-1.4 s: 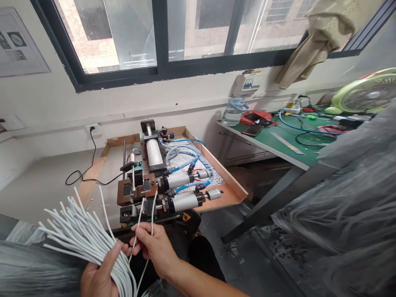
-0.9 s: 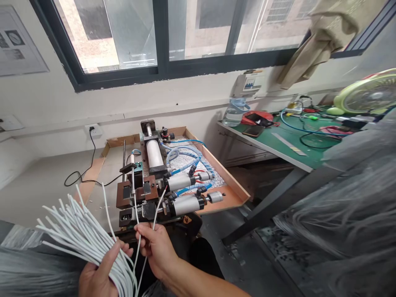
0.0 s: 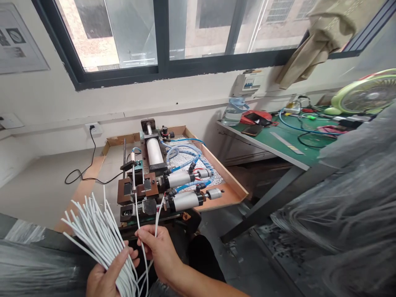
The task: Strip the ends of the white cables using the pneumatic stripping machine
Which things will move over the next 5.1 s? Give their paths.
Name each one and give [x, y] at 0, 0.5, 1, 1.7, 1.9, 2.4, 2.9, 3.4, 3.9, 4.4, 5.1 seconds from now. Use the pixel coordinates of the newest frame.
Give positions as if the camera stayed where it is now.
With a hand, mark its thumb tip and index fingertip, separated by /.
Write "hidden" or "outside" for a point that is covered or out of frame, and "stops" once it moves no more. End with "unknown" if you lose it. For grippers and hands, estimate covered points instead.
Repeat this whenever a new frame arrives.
large bundle of white cables: [104, 239] [102, 240] [99, 238] [101, 237] [100, 236] [98, 238] [101, 231] [100, 231] [98, 231] [103, 238] [96, 240]
small bunch of stripped white cables: [157, 224] [146, 229] [155, 219] [154, 223] [154, 220] [149, 228] [156, 221] [143, 225] [155, 217] [150, 224] [156, 223]
left hand: [128, 248]/[126, 242] [131, 250]/[127, 249] [124, 243]/[122, 241] [126, 245]/[125, 240] [125, 246]/[123, 243] [121, 242]/[120, 236] [123, 237]/[123, 237] [122, 236]/[120, 229] [123, 237]/[121, 232] [130, 250]/[128, 244] [126, 249]/[121, 244]
right hand: [139, 230]/[136, 235] [127, 243]/[126, 249] [139, 221]/[139, 228] [136, 225]/[134, 234] [136, 222]/[135, 231] [129, 243]/[129, 244] [140, 226]/[141, 236] [126, 239]/[126, 243] [141, 219]/[141, 227] [132, 231]/[131, 236] [139, 225]/[136, 231]

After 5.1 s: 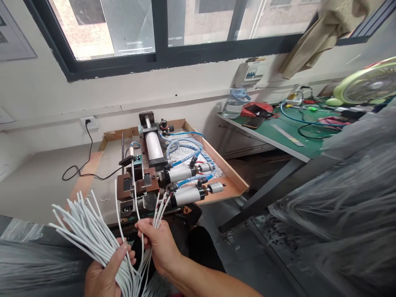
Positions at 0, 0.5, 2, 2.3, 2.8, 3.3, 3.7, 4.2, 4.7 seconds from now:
large bundle of white cables: [96, 238] [96, 238] [97, 236] [97, 234] [89, 241] [88, 251] [69, 249] [87, 233] [90, 242]
small bunch of stripped white cables: [157, 219] [156, 215] [155, 225] [156, 215] [157, 218] [158, 261] [164, 240] [158, 216] [158, 245]
left hand: [127, 245]/[123, 240] [128, 247]/[123, 243] [123, 242]/[121, 236] [122, 239]/[120, 236] [118, 245]/[119, 240] [118, 258]/[118, 244] [107, 240]/[106, 243] [117, 235]/[116, 235] [120, 247]/[123, 237]
right hand: [140, 221]/[137, 226] [140, 219]/[138, 225] [137, 232]/[135, 241] [140, 217]/[138, 225] [139, 226]/[136, 234] [140, 284]/[137, 294] [145, 246]/[142, 252] [142, 217]/[139, 223] [140, 255]/[136, 263]

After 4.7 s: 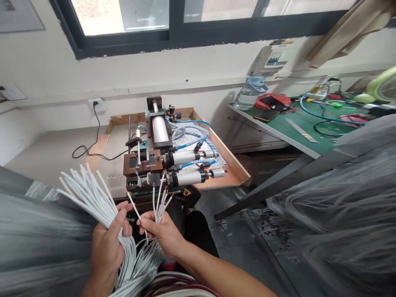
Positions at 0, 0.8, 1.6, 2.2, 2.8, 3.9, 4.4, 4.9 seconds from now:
large bundle of white cables: [99, 205] [121, 239] [109, 221] [108, 217] [102, 211] hidden [91, 183] [99, 180]
small bunch of stripped white cables: [158, 214] [180, 195] [161, 240] [171, 240] [184, 221] hidden [152, 247] [152, 247]
single white cable: [135, 208] [143, 267] [138, 244] [138, 232] [136, 235] hidden [135, 203] [135, 203]
left hand: [125, 212]/[127, 205] [140, 258]/[140, 254] [132, 232]/[133, 228] [131, 226]/[131, 220] [131, 220]/[127, 217] unknown
right hand: [142, 220]/[138, 226] [157, 222]/[161, 232] [141, 254]/[143, 268] [144, 241]/[141, 245] [191, 200]/[187, 204] unknown

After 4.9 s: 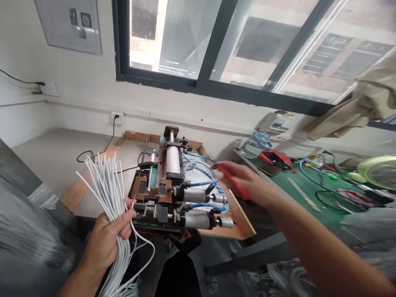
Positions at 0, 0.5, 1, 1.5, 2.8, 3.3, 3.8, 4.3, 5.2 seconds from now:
large bundle of white cables: [111, 198] [126, 185] [131, 183] [132, 184] [101, 225] [105, 224] [109, 222] [97, 216] [100, 214]
red-handled wire cutters: [234, 183] [166, 209] [177, 206] [172, 208] [223, 211] stops
single white cable: [142, 238] [152, 227] [154, 221] [155, 224] [144, 261] [146, 261] [149, 261] [148, 225] [146, 221]
left hand: [132, 209]/[133, 201] [145, 198]/[145, 195] [149, 195]/[150, 191] [149, 197]/[150, 196] [132, 242]/[129, 238] unknown
right hand: [217, 175]/[213, 171] [155, 213]/[161, 205] [165, 213]/[171, 203] [159, 215]/[166, 206] [242, 197]/[239, 198] unknown

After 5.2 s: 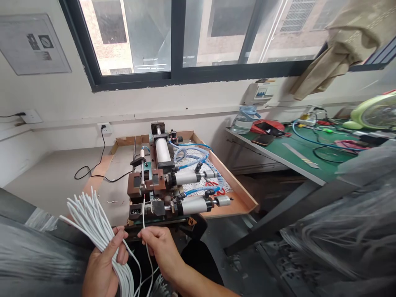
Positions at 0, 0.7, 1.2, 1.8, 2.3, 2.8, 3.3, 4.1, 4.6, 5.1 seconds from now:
large bundle of white cables: [96, 224] [103, 225] [104, 228] [104, 248] [104, 238] [100, 234] [114, 242] [108, 237] [110, 236] [112, 235]
single white cable: [144, 221] [145, 214] [140, 242] [140, 289] [179, 264] hidden hidden hidden hidden hidden
left hand: [122, 232]/[122, 229] [128, 235]/[125, 231] [131, 239]/[131, 237] [132, 266]/[132, 261] [124, 245]/[125, 246] [117, 239]/[118, 231] [128, 256]/[128, 254] [127, 251]/[127, 259] unknown
right hand: [143, 231]/[138, 240] [146, 222]/[139, 229] [146, 258]/[142, 268] outside [176, 270]/[179, 279] [143, 263]/[144, 265] outside [146, 229]/[143, 237] [145, 224]/[141, 230] [145, 231]/[140, 238]

